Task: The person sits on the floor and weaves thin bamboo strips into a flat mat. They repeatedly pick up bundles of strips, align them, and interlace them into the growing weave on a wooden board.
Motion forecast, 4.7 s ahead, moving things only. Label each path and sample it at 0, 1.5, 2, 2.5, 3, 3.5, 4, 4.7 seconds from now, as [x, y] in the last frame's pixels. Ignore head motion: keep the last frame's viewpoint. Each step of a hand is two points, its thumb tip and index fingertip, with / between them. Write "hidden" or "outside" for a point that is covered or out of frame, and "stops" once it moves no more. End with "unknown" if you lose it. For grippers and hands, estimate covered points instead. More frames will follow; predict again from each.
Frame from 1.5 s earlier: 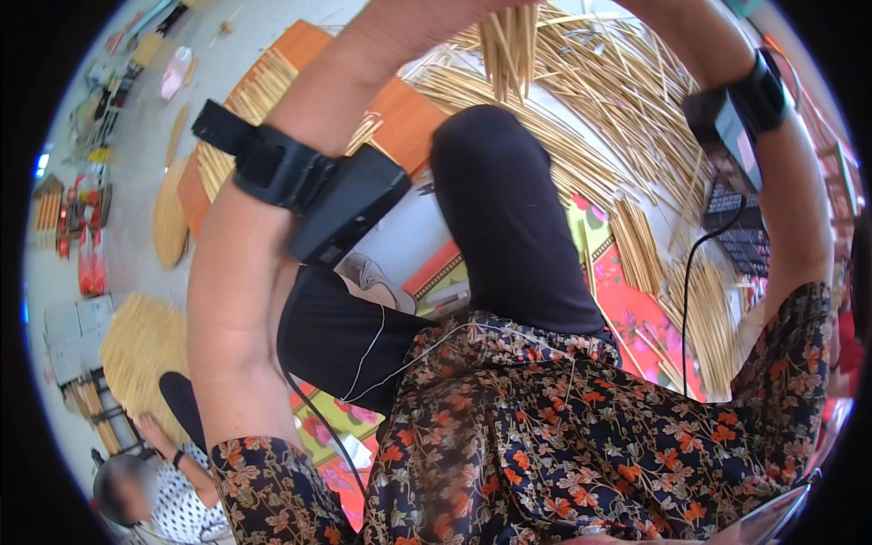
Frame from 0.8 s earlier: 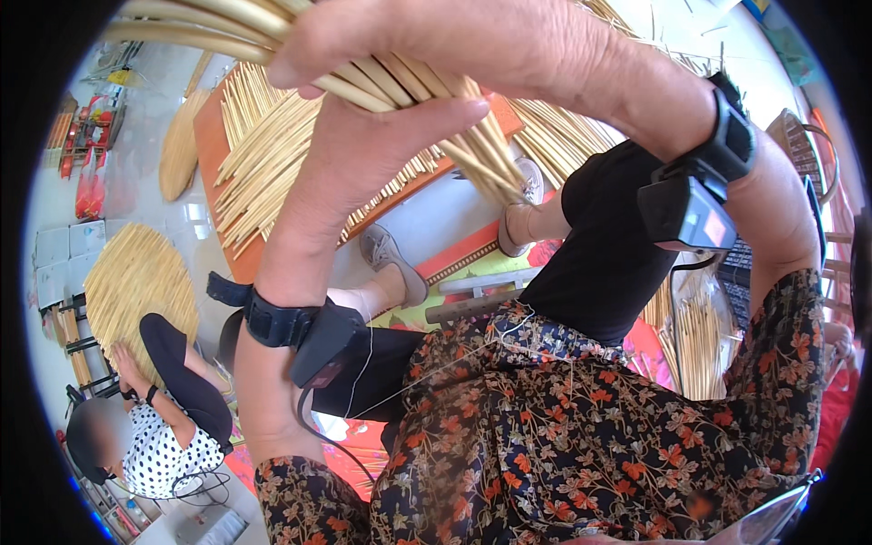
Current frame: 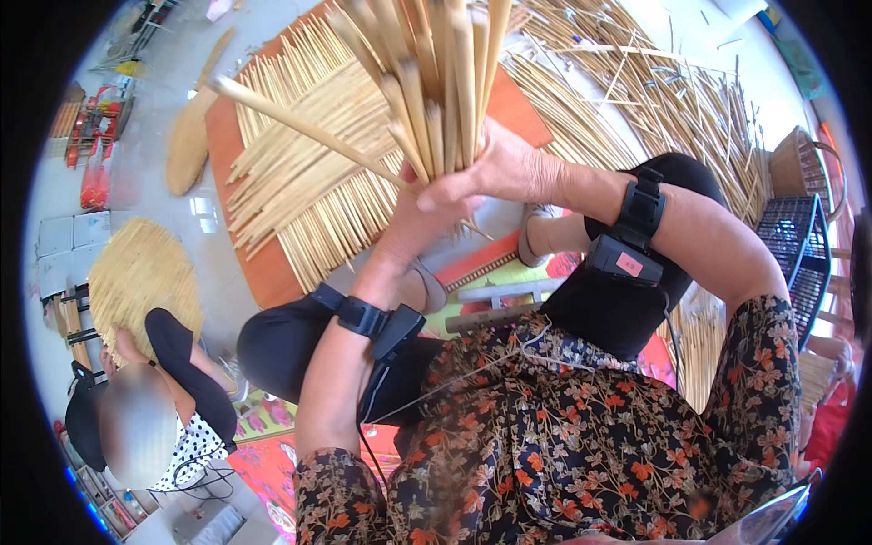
large bundle of bamboo strips: [436, 123] outside outside [463, 42] [432, 93] [432, 91] [330, 129] [114, 91]
small bunch of long bamboo strips: hidden hidden hidden hidden [594, 55] [607, 54] [633, 73] [658, 101]
left hand: [479, 205]/[471, 177] [540, 70]/[527, 58] [402, 68]/[394, 48] [318, 143]/[316, 116] [312, 177]/[304, 151] [315, 184]/[308, 156] [251, 201]/[243, 182] [160, 66]/[148, 61]

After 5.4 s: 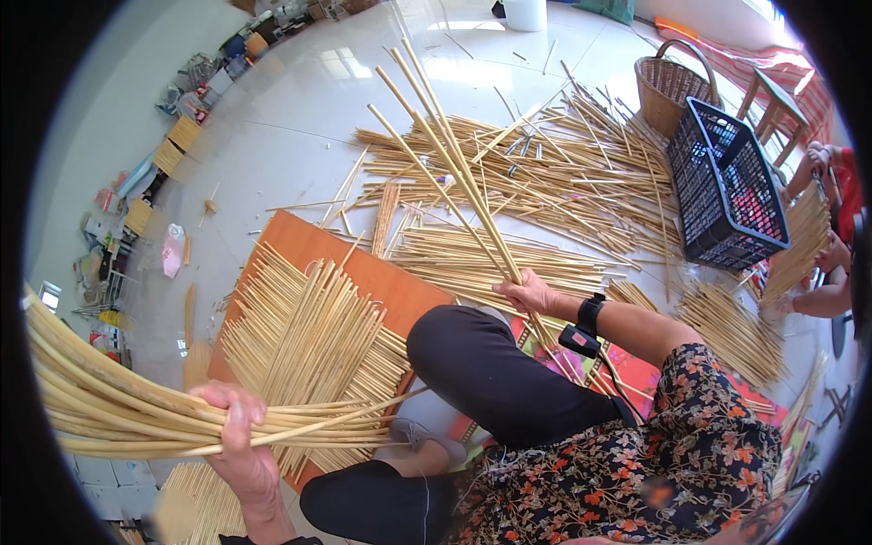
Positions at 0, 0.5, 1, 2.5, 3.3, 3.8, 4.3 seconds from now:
large bundle of bamboo strips: [184, 420] [206, 398] [222, 366] [334, 369] [367, 371] [357, 377] [376, 371]
small bunch of long bamboo strips: [477, 211] [467, 236] hidden hidden hidden hidden hidden
left hand: [237, 400]/[221, 399] [280, 389]/[259, 382] [320, 394]/[301, 388] [407, 385]/[383, 361] [428, 386]/[412, 365] [423, 385]/[413, 376] [429, 394]/[424, 393]
right hand: [493, 289]/[513, 303] [503, 303]/[515, 310] [539, 293]/[541, 285] [334, 432]/[316, 398] [378, 431]/[350, 406] [355, 415]/[323, 373] [307, 308]/[316, 313]

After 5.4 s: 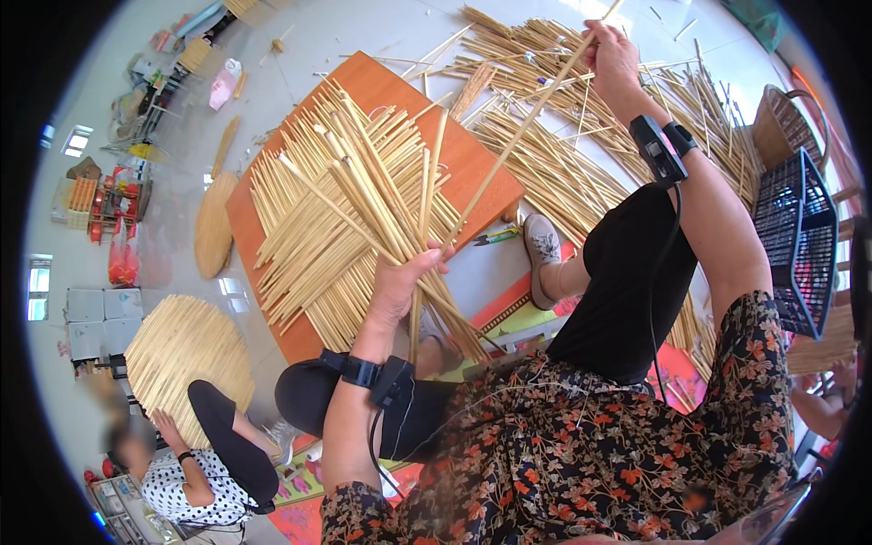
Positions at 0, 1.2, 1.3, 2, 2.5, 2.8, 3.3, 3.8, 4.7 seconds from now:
large bundle of bamboo strips: [395, 232] [366, 179] [368, 178] [411, 199] [417, 186] [408, 183] [423, 191] [324, 206] [294, 221]
left hand: [435, 252]/[436, 243] [436, 211]/[426, 189] [438, 212]/[426, 188] [467, 236]/[458, 228] [464, 225]/[446, 207] [467, 225]/[446, 214] [479, 237]/[468, 222] [343, 181]/[338, 180] [255, 191]/[260, 203]
right hand: [596, 24]/[585, 25] [401, 212]/[398, 168] [398, 217]/[392, 161] [407, 269]/[384, 232] [393, 259]/[386, 200] [401, 233]/[391, 202] [427, 256]/[406, 225] [427, 206]/[425, 169] [440, 238]/[433, 215]

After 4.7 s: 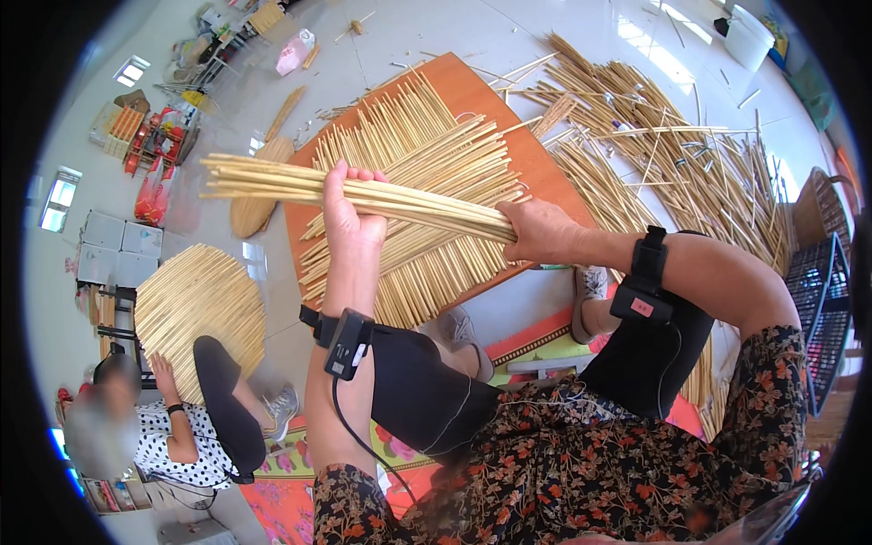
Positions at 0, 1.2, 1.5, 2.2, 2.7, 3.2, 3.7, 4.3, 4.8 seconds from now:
large bundle of bamboo strips: [375, 199] [388, 157] [388, 157] [388, 155] hidden hidden hidden hidden hidden
left hand: [342, 158]/[343, 172] [483, 227]/[496, 222] [484, 227]/[500, 227] [481, 226]/[498, 224] [427, 224]/[436, 217] [392, 165]/[376, 149] [407, 186]/[379, 168] [402, 154]/[381, 137] [390, 152]/[366, 146]
right hand: [512, 252]/[507, 228] [461, 125]/[450, 118] [458, 132]/[439, 118] [428, 149]/[405, 147] [476, 225]/[473, 214] [520, 303]/[517, 289] [527, 307]/[533, 294] stops

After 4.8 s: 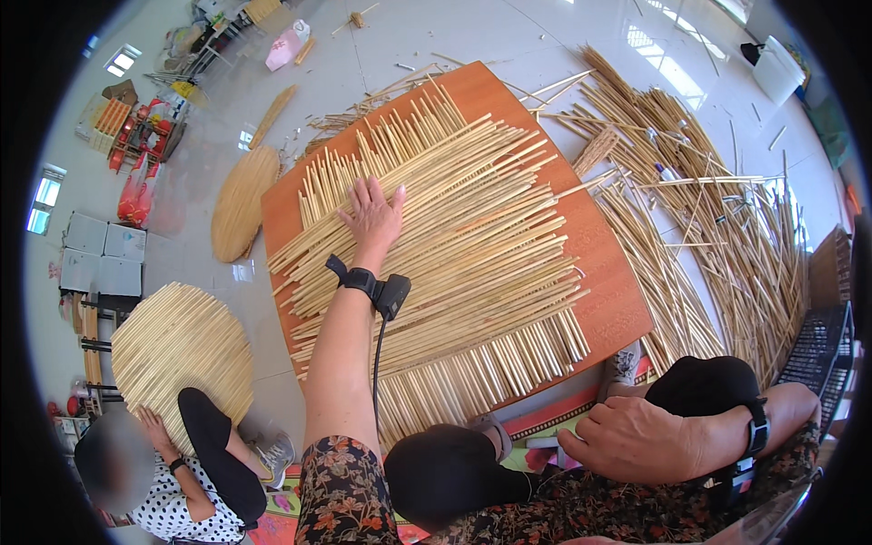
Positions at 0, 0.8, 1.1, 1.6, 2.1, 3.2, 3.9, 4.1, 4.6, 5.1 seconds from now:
left hand: [399, 190]/[368, 178] [424, 224]/[394, 192] unknown

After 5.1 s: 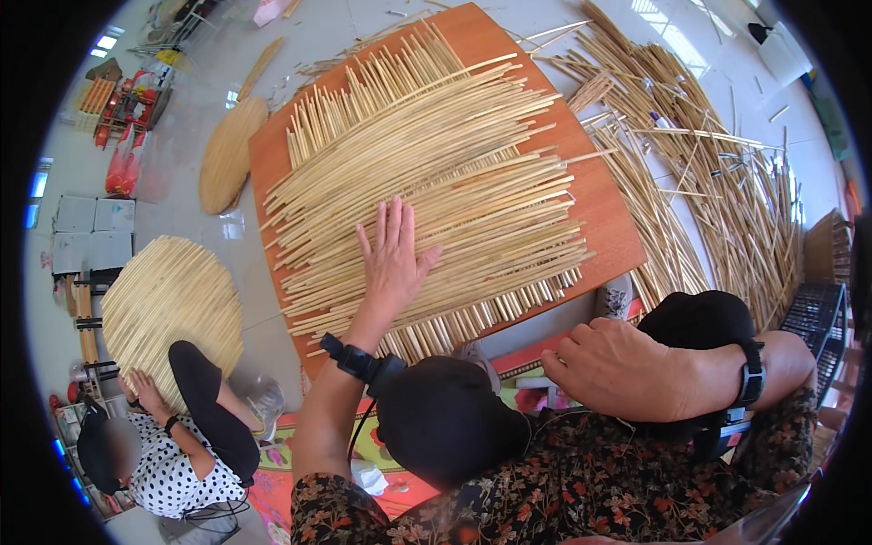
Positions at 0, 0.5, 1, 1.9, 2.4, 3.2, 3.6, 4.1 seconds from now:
right hand: [574, 382]/[580, 368] [570, 384]/[578, 369] [571, 387]/[582, 368] [573, 385]/[580, 370] [587, 374]/[576, 360] [576, 356]/[574, 344] [569, 365]/[570, 355] [570, 370]/[569, 353]

